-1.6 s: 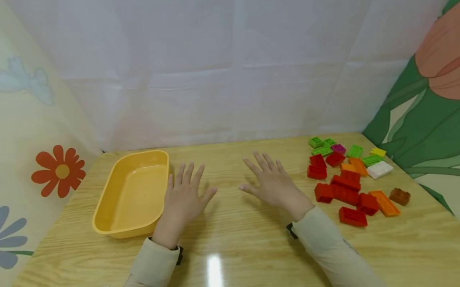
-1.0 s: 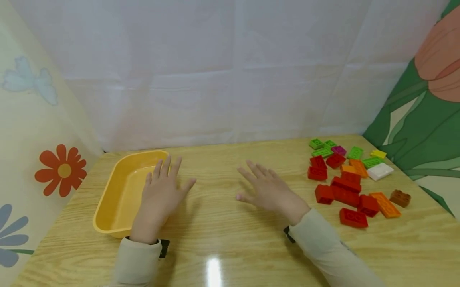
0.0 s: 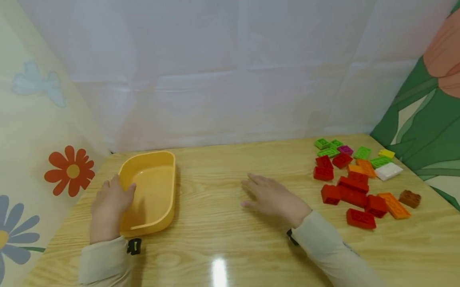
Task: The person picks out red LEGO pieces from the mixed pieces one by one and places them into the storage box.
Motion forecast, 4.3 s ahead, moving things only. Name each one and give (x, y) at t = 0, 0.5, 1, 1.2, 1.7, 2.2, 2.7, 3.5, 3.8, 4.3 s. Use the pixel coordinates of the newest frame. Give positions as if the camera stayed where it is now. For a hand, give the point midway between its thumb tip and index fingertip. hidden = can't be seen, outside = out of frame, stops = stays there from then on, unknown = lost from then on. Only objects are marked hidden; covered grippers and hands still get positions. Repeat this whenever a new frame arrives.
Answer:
yellow plastic storage box: (144, 193) (151, 193) (167, 191) (173, 190) (191, 189) (208, 187) (220, 185) (238, 182) (242, 181) (242, 181)
left hand: (133, 180) (131, 184) (145, 182) (153, 181) (171, 182) (188, 183) (200, 176) (219, 178) stops
right hand: (252, 193) (252, 194) (253, 192) (255, 190) (263, 186) (274, 177) (293, 166) (324, 170) (327, 176) (327, 173)

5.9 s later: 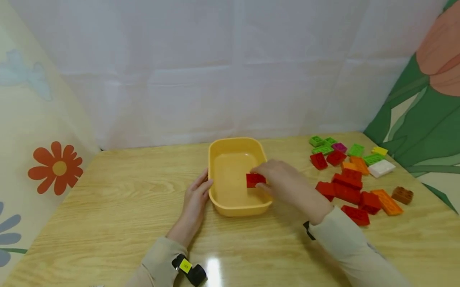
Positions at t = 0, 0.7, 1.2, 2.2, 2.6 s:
red rectangular LEGO brick: (256, 180) (256, 185) (258, 190) stops
right hand: (265, 181) (265, 185) (264, 184) (296, 163) (315, 173)

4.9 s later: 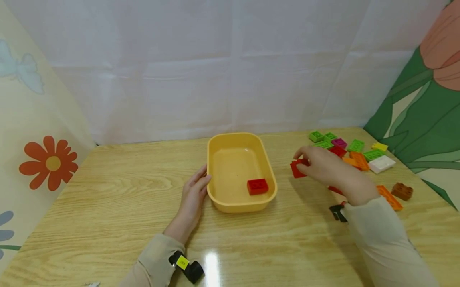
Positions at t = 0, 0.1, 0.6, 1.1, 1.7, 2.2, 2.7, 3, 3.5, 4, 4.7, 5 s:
red square LEGO brick: (300, 167) (298, 163) (283, 152) (260, 160) (242, 177) (242, 186) (238, 190) stops
right hand: (305, 163) (304, 160) (289, 152) (267, 163) (251, 180) (250, 187) (249, 186) (250, 182) (273, 168) (309, 179) (338, 202) (353, 212)

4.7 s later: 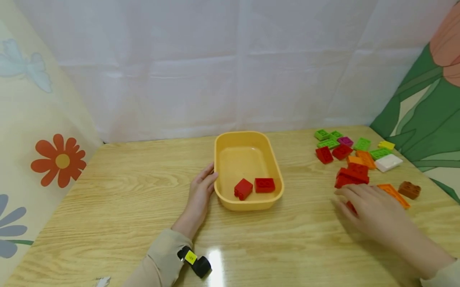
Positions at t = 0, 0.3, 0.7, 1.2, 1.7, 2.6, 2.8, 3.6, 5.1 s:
yellow plastic storage box: (247, 171) (247, 171) (247, 171) (247, 171) (247, 171) (247, 171) (247, 173) (249, 174) (257, 178)
red rectangular LEGO brick: (353, 208) (358, 209) (360, 209) (359, 209) (345, 205) (301, 180) (292, 177) (271, 170) (270, 179)
left hand: (225, 168) (225, 168) (225, 168) (225, 168) (226, 169) (224, 171) (225, 172) (227, 172) (234, 175)
right hand: (345, 201) (360, 211) (367, 214) (364, 215) (348, 208) (304, 182) (295, 179) (275, 172) (273, 180)

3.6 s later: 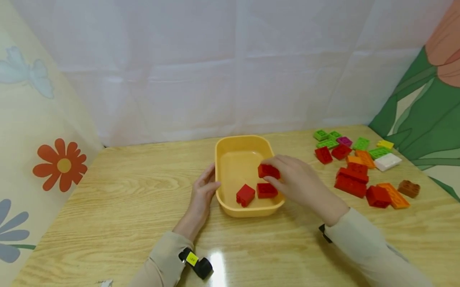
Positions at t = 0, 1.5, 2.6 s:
yellow plastic storage box: (249, 175) (256, 179) (258, 179)
right hand: (274, 173) (273, 181) (302, 160)

